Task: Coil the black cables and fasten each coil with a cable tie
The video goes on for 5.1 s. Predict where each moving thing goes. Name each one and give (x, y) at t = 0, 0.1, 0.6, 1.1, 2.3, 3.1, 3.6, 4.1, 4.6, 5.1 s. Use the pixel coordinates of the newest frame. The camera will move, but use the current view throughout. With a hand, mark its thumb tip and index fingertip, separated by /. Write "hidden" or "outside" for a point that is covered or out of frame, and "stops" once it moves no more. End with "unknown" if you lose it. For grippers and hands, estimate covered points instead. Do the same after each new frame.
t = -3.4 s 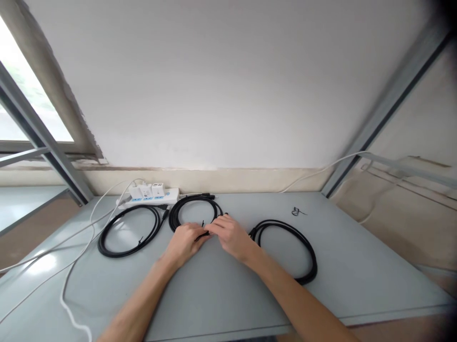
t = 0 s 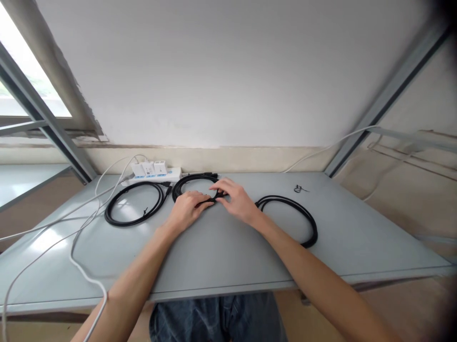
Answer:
coiled black cable: (198, 190) (198, 191) (198, 190) (199, 191) (204, 180) (251, 180) (248, 182) stops
coiled black cable: (286, 220) (286, 220) (286, 220) (286, 220) (286, 220) (286, 220) (286, 220) (281, 221) (285, 224) (215, 175)
left hand: (212, 202)/(212, 203) (212, 202)/(210, 205) (212, 202)/(210, 206) (212, 204)/(210, 206) (210, 200)/(203, 207) (212, 200)/(216, 183) (213, 204)/(215, 191) (212, 203)/(215, 192) (212, 202)/(215, 191) (187, 176)/(200, 174)
right hand: (218, 196)/(209, 191) (214, 200)/(203, 199) (212, 198)/(206, 196) (210, 202)/(216, 191) (238, 171)/(221, 174) (268, 163)/(273, 173) unknown

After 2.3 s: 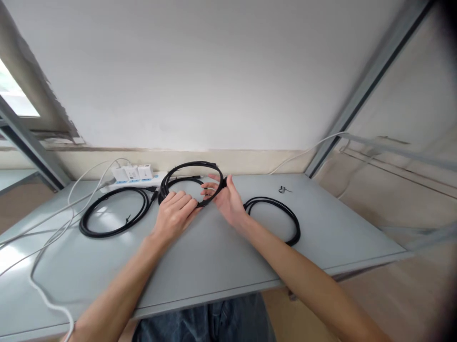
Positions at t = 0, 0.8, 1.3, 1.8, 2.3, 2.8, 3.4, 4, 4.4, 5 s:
coiled black cable: (192, 184) (239, 184) (237, 185) stops
coiled black cable: (272, 221) (272, 221) (272, 221) (270, 225) (278, 230) (203, 180) (223, 167) (192, 198) (197, 201) (183, 204)
left hand: (199, 205)/(191, 213) (200, 205)/(205, 188) (202, 208)/(204, 195) (201, 208)/(204, 197) (200, 206)/(204, 195) (174, 182)/(188, 179) (196, 193)/(213, 203) (183, 186)/(182, 190) (189, 191)/(173, 212) (166, 185)/(158, 201)
right hand: (226, 175)/(209, 178) (255, 167)/(260, 176) unknown

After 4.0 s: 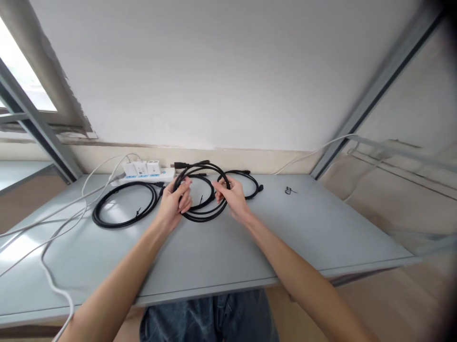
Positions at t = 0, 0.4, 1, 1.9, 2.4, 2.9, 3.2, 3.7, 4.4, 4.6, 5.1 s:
coiled black cable: (202, 192) (207, 195) (193, 197) (185, 176) (194, 185) (197, 187) (205, 181) (198, 192) (188, 195) (190, 195) (193, 196)
left hand: (193, 181)/(191, 185) (198, 186)/(182, 205) (176, 180)/(167, 195) (168, 172)/(168, 200) (198, 199)/(190, 211) (198, 208)/(196, 214) (191, 201)/(193, 204) (199, 202)/(197, 211) (188, 200)/(191, 201) (189, 202)/(191, 203) (181, 199)/(186, 199)
right hand: (215, 179)/(221, 186) (221, 176)/(228, 182) (208, 186)/(219, 202) (210, 186)/(212, 173) (225, 173)/(207, 173) (218, 177)/(218, 182) (228, 167)/(224, 178) (219, 180)/(217, 181) (207, 192)/(213, 204) (198, 200)/(202, 202) (206, 188)/(216, 204)

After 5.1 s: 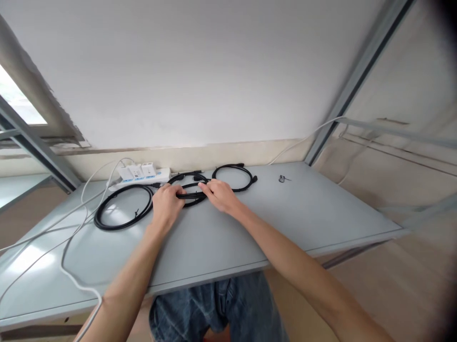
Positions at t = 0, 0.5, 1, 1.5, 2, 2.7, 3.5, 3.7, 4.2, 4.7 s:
black cable tie: (281, 179) (281, 179) (281, 179) (281, 179) (282, 180) (291, 170) (188, 174) (202, 181) (206, 181) (207, 180)
left hand: (177, 197)/(183, 197) (175, 199)/(180, 199) (191, 203)/(194, 201) (190, 204)/(194, 203) (189, 203)/(193, 202) (187, 202)/(192, 205) (199, 195)/(188, 205) (201, 196)/(191, 204) (201, 196)/(192, 205) (192, 191)/(194, 191)
right hand: (199, 184)/(210, 199) (197, 193)/(200, 198) (232, 172)/(225, 172) (287, 178)/(284, 179) (284, 183)/(283, 185) (294, 172)/(293, 175) (204, 179)/(204, 183) (211, 177)/(211, 184) (209, 179)/(210, 188) (208, 179)/(210, 188)

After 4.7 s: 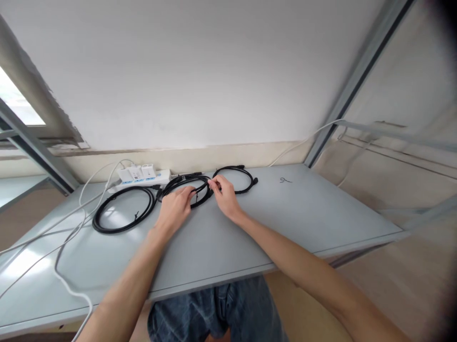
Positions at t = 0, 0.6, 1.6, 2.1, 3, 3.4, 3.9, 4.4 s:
left hand: (193, 193)/(195, 192) (201, 196)/(188, 203) (196, 196)/(185, 207) (193, 192)/(183, 204) (184, 185)/(176, 200) (188, 189)/(184, 204) (204, 198)/(196, 195) (198, 195)/(191, 199)
right hand: (210, 180)/(212, 189) (212, 179)/(214, 188) (212, 177)/(215, 189) (205, 183)/(208, 192) (203, 190)/(199, 186) (206, 189)/(202, 188) (204, 193)/(202, 193) (203, 191)/(199, 191)

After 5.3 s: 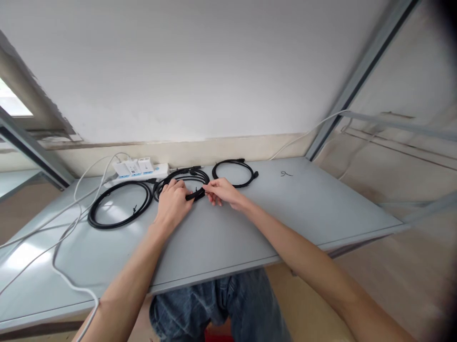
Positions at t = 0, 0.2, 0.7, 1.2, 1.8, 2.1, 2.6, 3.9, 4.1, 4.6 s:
left hand: (193, 193)/(189, 201) (198, 198)/(199, 189) (201, 198)/(201, 192) (201, 195)/(198, 196) (200, 194)/(197, 194) (199, 191)/(197, 191) (199, 192)/(198, 190) (199, 189)/(198, 185) (198, 188)/(198, 185) (199, 189)/(199, 189)
right hand: (199, 185)/(207, 194) (198, 188)/(207, 196) (197, 189)/(207, 198) (204, 181)/(204, 189) (203, 189)/(197, 193) (202, 188)/(198, 190) (202, 187)/(190, 186) (207, 183)/(204, 173) (204, 184)/(202, 174) (197, 189)/(200, 182)

